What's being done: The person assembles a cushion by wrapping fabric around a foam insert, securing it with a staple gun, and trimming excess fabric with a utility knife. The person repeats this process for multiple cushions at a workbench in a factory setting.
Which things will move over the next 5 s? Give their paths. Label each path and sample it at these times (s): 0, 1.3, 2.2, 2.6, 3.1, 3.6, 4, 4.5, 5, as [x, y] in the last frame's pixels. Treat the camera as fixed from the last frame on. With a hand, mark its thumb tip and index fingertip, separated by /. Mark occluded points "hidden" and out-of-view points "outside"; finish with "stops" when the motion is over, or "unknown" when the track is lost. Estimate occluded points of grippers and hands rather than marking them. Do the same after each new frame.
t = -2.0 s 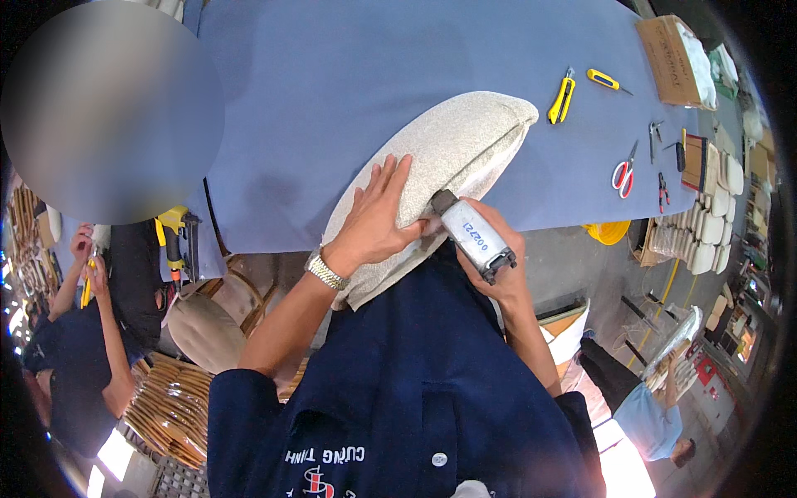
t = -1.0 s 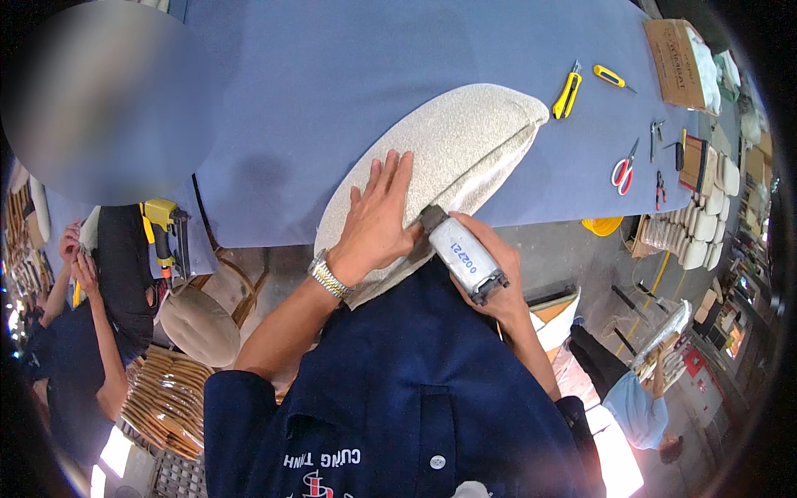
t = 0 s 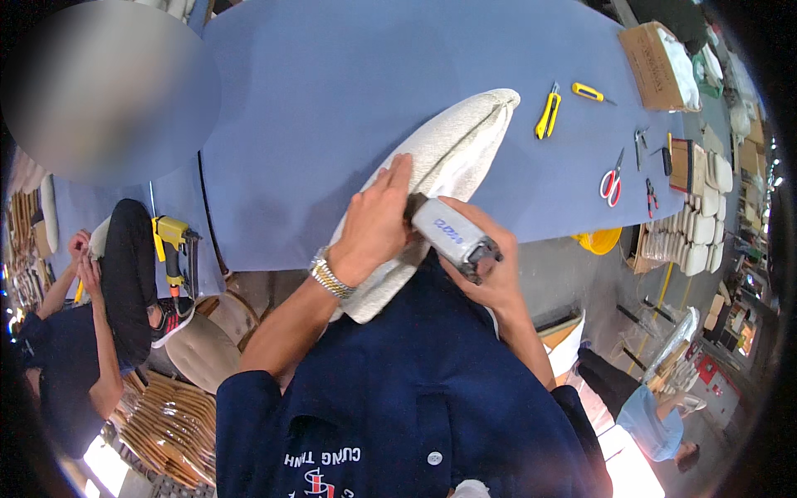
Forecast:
beige fabric cushion: [436, 181] [458, 170] [455, 171] [455, 173] [436, 167] [434, 163] [438, 157] [441, 160] [442, 162]
silver staple gun: [453, 237] [494, 237] [488, 244] [487, 245] [475, 231] [474, 215] [473, 225] [471, 232] [467, 246]
left hand: [408, 218]/[407, 151] [444, 225]/[422, 163] [436, 228]/[422, 160] [438, 230]/[427, 159] [425, 249]/[398, 173] [431, 226]/[400, 158] [424, 221]/[392, 160] [427, 226]/[399, 165] [424, 234]/[400, 167]
right hand: [447, 253]/[448, 203] [481, 247]/[479, 202] [473, 255]/[475, 213] [473, 258]/[469, 214] [462, 244]/[457, 203] [464, 234]/[454, 191] [460, 242]/[454, 196] [463, 248]/[454, 206] [460, 261]/[449, 216]

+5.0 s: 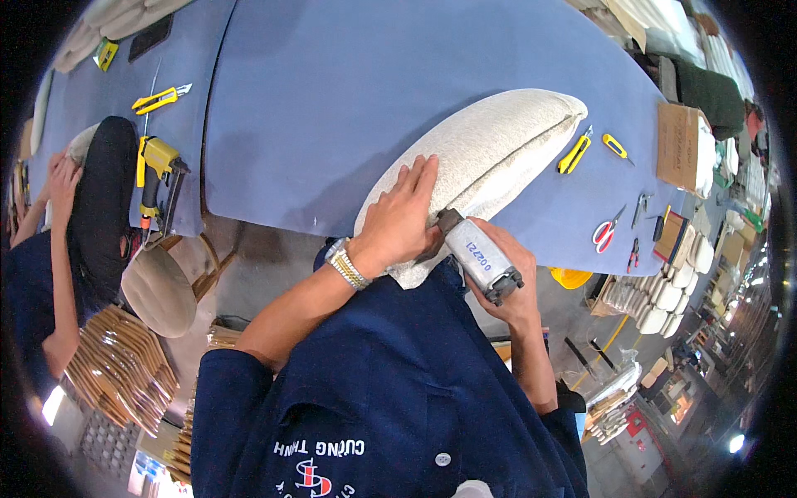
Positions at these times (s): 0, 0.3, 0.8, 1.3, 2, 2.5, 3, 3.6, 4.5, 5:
silver staple gun: [479, 256] [478, 253] [474, 265] [468, 261] [451, 275] [450, 283] [446, 277] [436, 291] [424, 299] [420, 311]
left hand: [432, 229]/[430, 157] [431, 234]/[427, 152] [423, 234]/[414, 162] [427, 241]/[417, 166] [412, 258]/[408, 170] [412, 252]/[406, 175] [414, 254]/[406, 177] [396, 256]/[387, 185] [394, 260]/[391, 191] [388, 261]/[385, 194]
right hand: [467, 268]/[471, 222] [462, 264]/[468, 216] [456, 273]/[468, 225] [456, 273]/[460, 227] [441, 278]/[451, 229] [441, 290]/[447, 239] [434, 287]/[443, 238] [427, 294]/[435, 247] [420, 301]/[426, 252] [416, 308]/[422, 258]

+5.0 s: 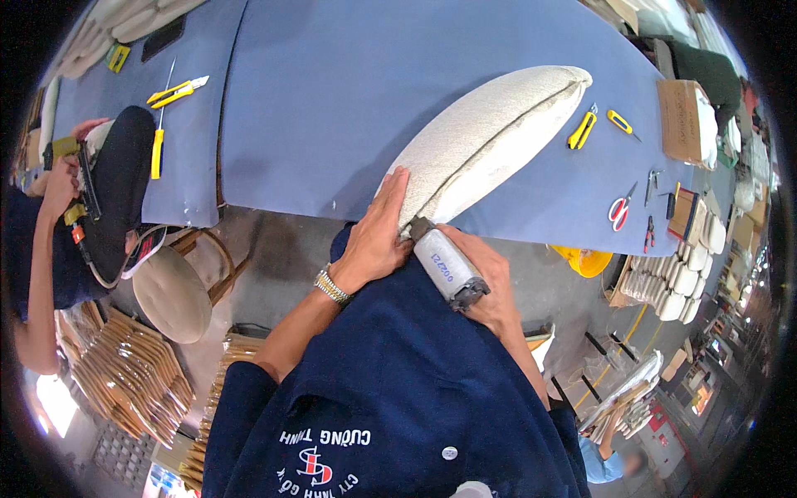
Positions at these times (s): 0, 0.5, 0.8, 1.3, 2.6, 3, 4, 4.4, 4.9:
beige fabric cushion: [483, 143] [489, 137] [490, 145] [485, 143] [415, 107] [405, 107] [416, 127] [411, 119] [432, 106]
silver staple gun: [447, 265] [444, 263] [526, 229] hidden [595, 189] stops
yellow utility knife: [583, 129] [583, 129] [583, 129] [583, 129] [583, 129] [583, 129] [576, 127] [542, 120] [482, 19]
left hand: [407, 240]/[401, 170] [407, 230]/[398, 171] [413, 225]/[400, 173] [416, 229]/[396, 184] [352, 146]/[349, 142] [415, 136]/[405, 136] [436, 136]/[402, 91] [399, 13]/[369, 16] [394, 9]/[387, 25]
right hand: [439, 281]/[443, 226] [440, 279]/[448, 225] [514, 242]/[532, 213] [576, 138]/[594, 111] [495, 195]/[505, 174] [483, 114]/[489, 113] [556, 119]/[583, 111] [520, 113]/[523, 114] [438, 21]/[446, 26]

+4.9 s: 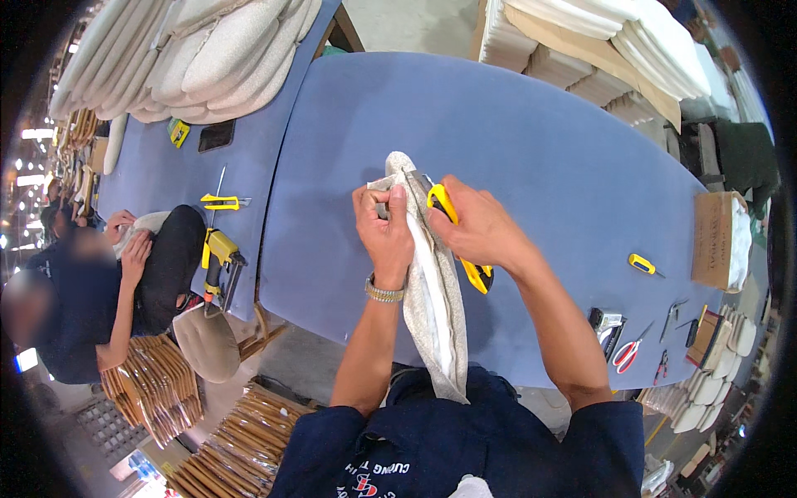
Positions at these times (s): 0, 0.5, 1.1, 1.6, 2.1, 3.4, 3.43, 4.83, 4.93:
beige fabric cushion: [430, 284] [436, 285] [438, 283] [435, 284] [426, 293] [422, 298] [421, 299] [413, 274] [416, 274]
yellow utility knife: [458, 238] [446, 236] [445, 239] [462, 286] [466, 323] [464, 329] [463, 330] [478, 401] [480, 401]
left hand: [399, 188]/[394, 202] [402, 186]/[397, 200] [400, 185]/[398, 198] [395, 184]/[395, 200] [403, 232]/[398, 244] [390, 187]/[407, 224] [383, 177]/[404, 221] [446, 314]/[413, 335] [449, 312]/[416, 331]
right hand: [434, 212]/[447, 208] [429, 208]/[442, 202] [429, 215]/[443, 204] [442, 257]/[455, 242] [446, 285]/[460, 268] [440, 287]/[451, 270] [439, 287]/[451, 270] [455, 363]/[470, 350] [456, 363]/[470, 350]

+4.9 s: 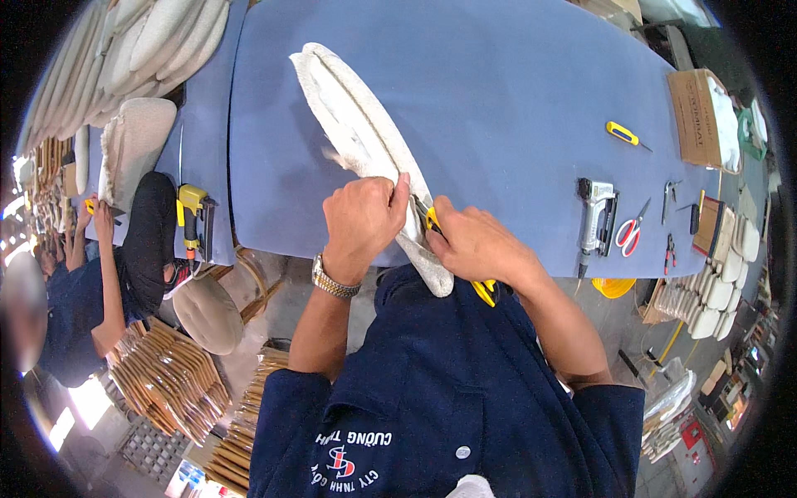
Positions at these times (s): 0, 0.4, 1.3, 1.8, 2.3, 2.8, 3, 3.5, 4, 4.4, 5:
beige fabric cushion: [371, 152] [373, 156] [368, 174] [383, 156] [393, 156] [402, 156] [395, 156] [353, 177] [342, 184] stops
yellow utility knife: [458, 254] [466, 273] [466, 290] [483, 281] [484, 299] [487, 309] [516, 276] [583, 166] [565, 180] stops
beige fabric strip: [349, 162] [369, 175] [367, 216] [388, 198] [396, 205] [390, 193] [376, 202] [326, 246] [461, 291] [462, 234] [491, 236]
left hand: [411, 180]/[382, 210] [390, 175]/[389, 211] [415, 247]/[397, 254] [432, 212]/[419, 228] [415, 207]/[420, 232] [394, 195]/[405, 225] [374, 201]/[389, 221] [314, 230]/[333, 249] [477, 284]/[470, 290] [382, 253]/[393, 268] [497, 266]/[500, 242]
right hand: [433, 236]/[446, 222] [441, 256]/[451, 239] [444, 274]/[452, 256] [460, 267]/[468, 251] [460, 284]/[470, 269] [465, 299]/[475, 284] [499, 257]/[506, 247] [577, 166]/[586, 149] [444, 272]/[420, 253] [495, 225]/[479, 222] [488, 247]/[476, 227]

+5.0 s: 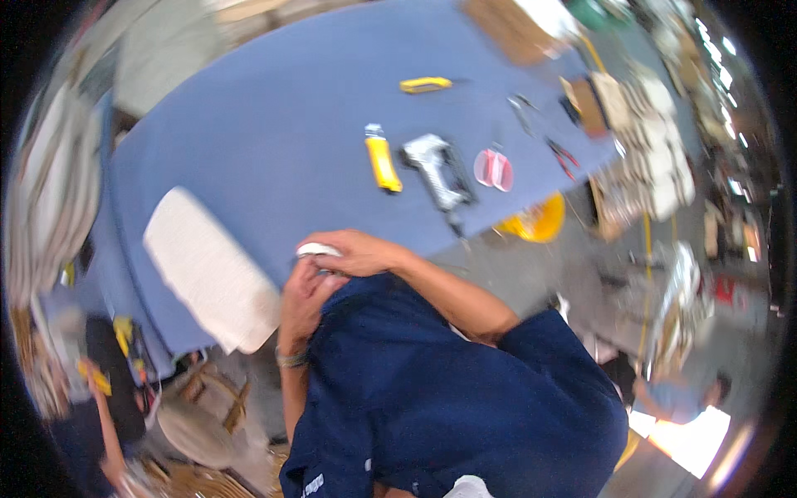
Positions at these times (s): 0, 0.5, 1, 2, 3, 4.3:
beige fabric cushion: [212, 270] [212, 270] [212, 270] [202, 269] [234, 253] [163, 244]
beige fabric strip: [319, 251] [465, 325] hidden hidden hidden hidden
left hand: [335, 276]/[332, 253] [317, 258]/[314, 236] [277, 268]/[266, 248] [215, 294]/[198, 299] [251, 301]/[229, 266] [176, 208]/[125, 156]
right hand: [322, 263]/[305, 252] [462, 319]/[459, 312] [543, 247]/[549, 250] [219, 265]/[229, 241] [208, 268]/[209, 262] [143, 96]/[144, 129]

